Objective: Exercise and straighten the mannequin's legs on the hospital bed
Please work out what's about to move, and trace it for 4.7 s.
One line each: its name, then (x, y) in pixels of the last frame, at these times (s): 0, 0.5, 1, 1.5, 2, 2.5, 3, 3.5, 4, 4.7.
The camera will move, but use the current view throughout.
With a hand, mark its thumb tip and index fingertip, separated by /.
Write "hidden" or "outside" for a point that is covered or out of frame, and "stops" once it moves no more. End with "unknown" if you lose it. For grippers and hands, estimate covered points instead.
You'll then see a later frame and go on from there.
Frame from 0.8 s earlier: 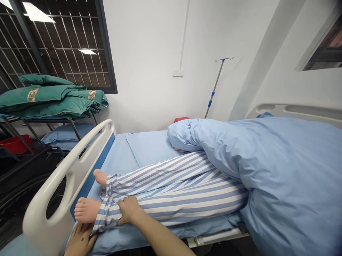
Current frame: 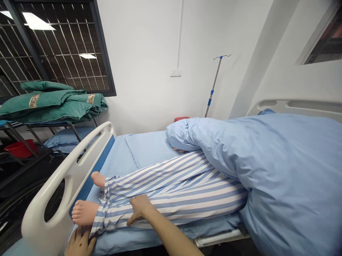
mannequin leg in striped pajamas: (154, 176) (154, 176) (154, 176) (154, 176) (154, 176) (154, 176) (156, 172) (160, 158) (172, 142) (174, 142)
left hand: (88, 242)/(93, 237) (123, 210)/(125, 205) (121, 205)/(124, 204) (121, 205)/(124, 204) (121, 205)/(124, 205) (124, 185)/(127, 174) (122, 183)/(125, 174) (126, 170)/(126, 163) (154, 170)/(149, 166) (154, 171)/(150, 168)
right hand: (127, 224)/(131, 204) (128, 222)/(133, 205) (126, 221)/(132, 205) (129, 205)/(131, 202) (134, 200)/(133, 200) (147, 188)/(149, 188) (152, 189)/(153, 190) unknown

